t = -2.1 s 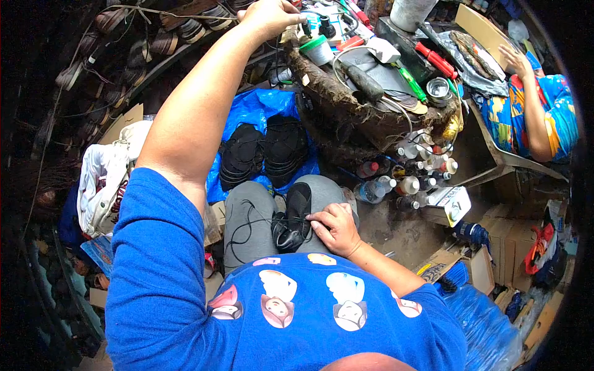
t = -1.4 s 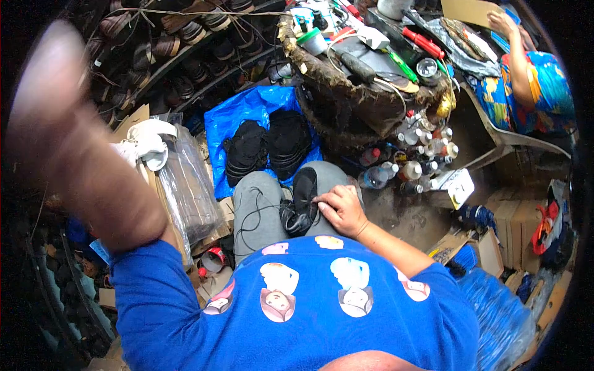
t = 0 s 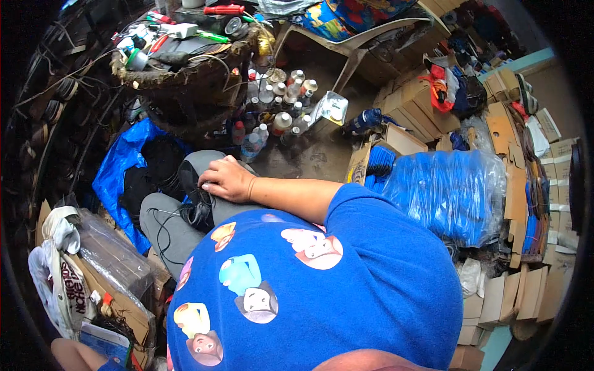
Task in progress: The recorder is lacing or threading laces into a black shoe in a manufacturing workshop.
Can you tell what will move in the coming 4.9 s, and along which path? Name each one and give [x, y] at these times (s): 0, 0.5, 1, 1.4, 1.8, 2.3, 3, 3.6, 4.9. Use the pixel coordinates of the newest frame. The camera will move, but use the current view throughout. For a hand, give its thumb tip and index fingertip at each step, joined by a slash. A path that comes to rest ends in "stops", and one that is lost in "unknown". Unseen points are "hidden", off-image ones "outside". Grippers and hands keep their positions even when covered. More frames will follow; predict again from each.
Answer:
black leather shoe: [195, 197] [198, 196] [204, 193] [203, 194] [201, 193] [202, 195] [208, 195] [205, 200] [210, 196]
black lacing thread: [166, 227] [166, 227] [166, 227] [166, 227] [166, 227] [170, 227] [164, 237] [174, 238] [227, 196]
right hand: [208, 191]/[205, 187] [211, 187]/[208, 184] [220, 183]/[218, 181] [217, 181]/[219, 178] [218, 178]/[218, 174] [223, 172]/[222, 168] [204, 181]/[212, 167] [285, 132]/[281, 129] [231, 179]/[221, 183]

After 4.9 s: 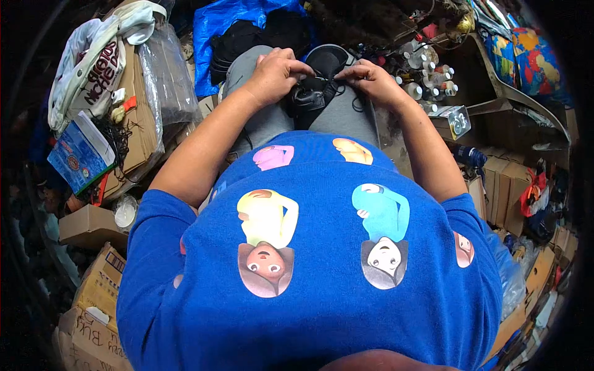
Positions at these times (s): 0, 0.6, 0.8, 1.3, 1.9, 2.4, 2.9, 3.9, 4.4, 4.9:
black leather shoe: [318, 80] [317, 80] [316, 82] [314, 82] [307, 85] [303, 90] [318, 86] stops
black lacing thread: [343, 91] [337, 91] [333, 95] [318, 113] [322, 127] [326, 136] [360, 130] [343, 105] [337, 130] [293, 71]
silver needle: [334, 78] [331, 79] [330, 79] [327, 79] [327, 81] [332, 88] [347, 84] [374, 85] hidden hidden
silver needle: [318, 77] [319, 78] [319, 79] [315, 78] [309, 76] [304, 85] hidden hidden hidden hidden
left hand: [301, 78]/[310, 73] [301, 78]/[311, 73] [301, 79]/[312, 76] [308, 76]/[318, 72] [306, 84]/[307, 73] [293, 90]/[292, 84] [315, 85]/[319, 77] [240, 79]/[244, 74] [277, 94]/[277, 90] unknown
right hand: [349, 83]/[337, 78] [348, 83]/[336, 78] [348, 85]/[336, 78] [347, 85]/[334, 79] [328, 89]/[324, 79] [346, 85]/[347, 82] [362, 109]/[359, 106] [385, 91]/[383, 87] [364, 89]/[359, 88] [465, 149]/[464, 143]

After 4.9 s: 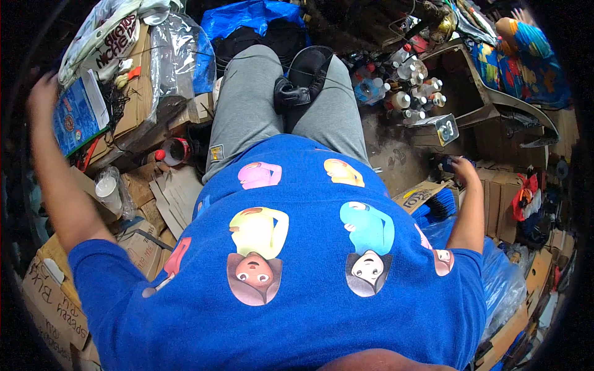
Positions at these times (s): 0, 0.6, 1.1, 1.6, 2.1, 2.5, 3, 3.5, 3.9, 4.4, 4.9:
black leather shoe: [303, 78] [303, 82] [303, 86] [306, 80] [303, 81] [303, 81] [309, 88] [307, 82] stops
black lacing thread: [283, 72] [336, 88] [327, 90] [339, 90] [335, 74] [332, 83] [355, 115] [341, 97] [340, 97] [340, 96] [333, 91]
right hand: [450, 155]/[449, 150] [337, 82]/[333, 75] [336, 90]/[328, 88] [332, 81]/[332, 80] [383, 51]/[370, 57] [389, 97]/[379, 94] [339, 95]/[348, 93] [353, 90]/[343, 80] [353, 89]/[340, 81] [351, 84]/[337, 76] [339, 91]/[329, 79]

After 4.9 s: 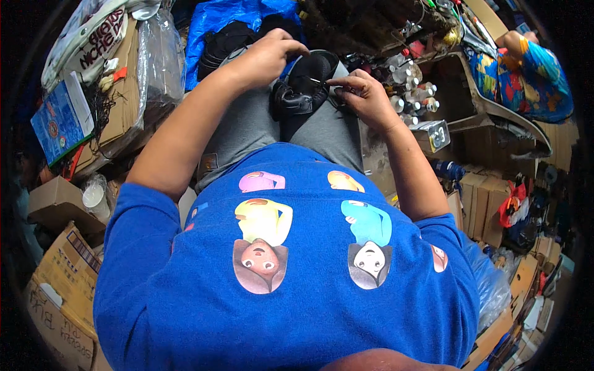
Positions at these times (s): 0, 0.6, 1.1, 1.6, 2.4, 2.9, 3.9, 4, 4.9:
black lacing thread: [333, 96] [336, 98] [336, 97] [335, 98] [335, 96] [336, 97] [281, 75] [297, 74] [334, 94]
silver needle: [319, 82] [323, 83] [325, 83] [329, 82] [337, 82] hidden hidden hidden hidden
left hand: [282, 61]/[304, 52] [294, 83]/[305, 76] [294, 82]/[304, 78] [298, 87]/[306, 75] [304, 79]/[306, 74] [302, 80]/[307, 74] unknown
right hand: [339, 97]/[330, 84] [345, 93]/[329, 83] [347, 91]/[329, 81] [333, 93]/[326, 81] [346, 102]/[346, 102] [344, 79]/[340, 76] [467, 158]/[469, 156] [465, 182]/[466, 179] [334, 90]/[332, 86]

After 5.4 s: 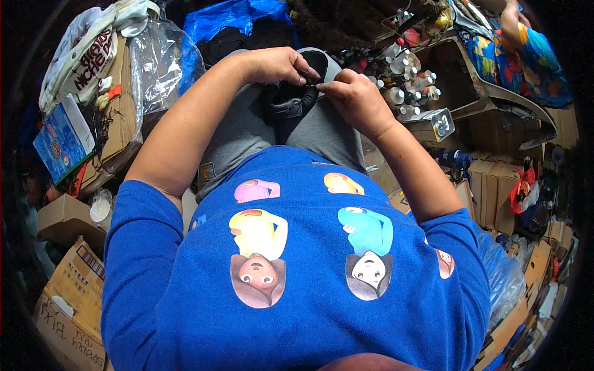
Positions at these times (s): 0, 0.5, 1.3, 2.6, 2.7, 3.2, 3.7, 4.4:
black lacing thread: [326, 96] [327, 87] [309, 82] [354, 125] [354, 125] [330, 93] stops
left hand: [299, 87]/[315, 79] [290, 75]/[293, 51] [213, 33]/[206, 58] [316, 76]/[320, 61] [318, 79]/[321, 63] [315, 73]/[321, 64] [309, 78]/[324, 73] [308, 81]/[327, 73]
right hand: [334, 97]/[322, 89] [334, 75]/[330, 74] [393, 72]/[392, 93] [319, 94]/[328, 97] [324, 97]/[336, 100] [342, 93]/[336, 85] [342, 92]/[330, 83] [328, 89]/[323, 82]

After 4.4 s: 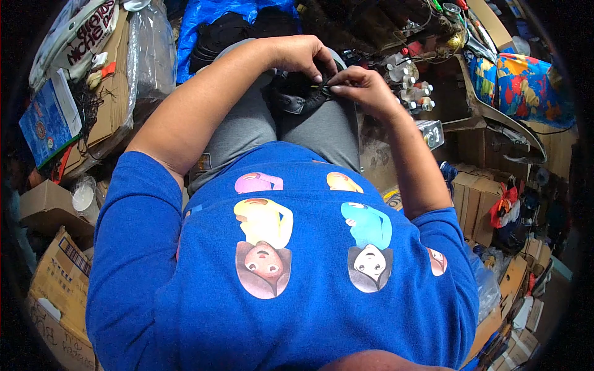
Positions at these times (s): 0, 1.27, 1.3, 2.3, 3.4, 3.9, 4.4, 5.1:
black lacing thread: [332, 96] [332, 100] [332, 98] [331, 97] [336, 96] [336, 97] [337, 98] [323, 87]
silver needle: [326, 85] [322, 89] [322, 88] [324, 85] hidden hidden hidden [358, 88]
silver needle: hidden [310, 88] [310, 86] [308, 84] hidden hidden hidden [248, 69]
left hand: [315, 81]/[335, 75] [288, 88]/[299, 81] [288, 88]/[299, 82] [294, 89]/[301, 78] [300, 83]/[307, 79] [301, 82]/[306, 77] [303, 83]/[308, 79] [227, 70]/[233, 67]
right hand: [334, 91]/[330, 84] [345, 96]/[328, 87] [345, 95]/[328, 87] [338, 95]/[331, 81] [374, 94]/[369, 94] [372, 65]/[375, 67] [367, 63]/[370, 60] [375, 94]/[374, 89]

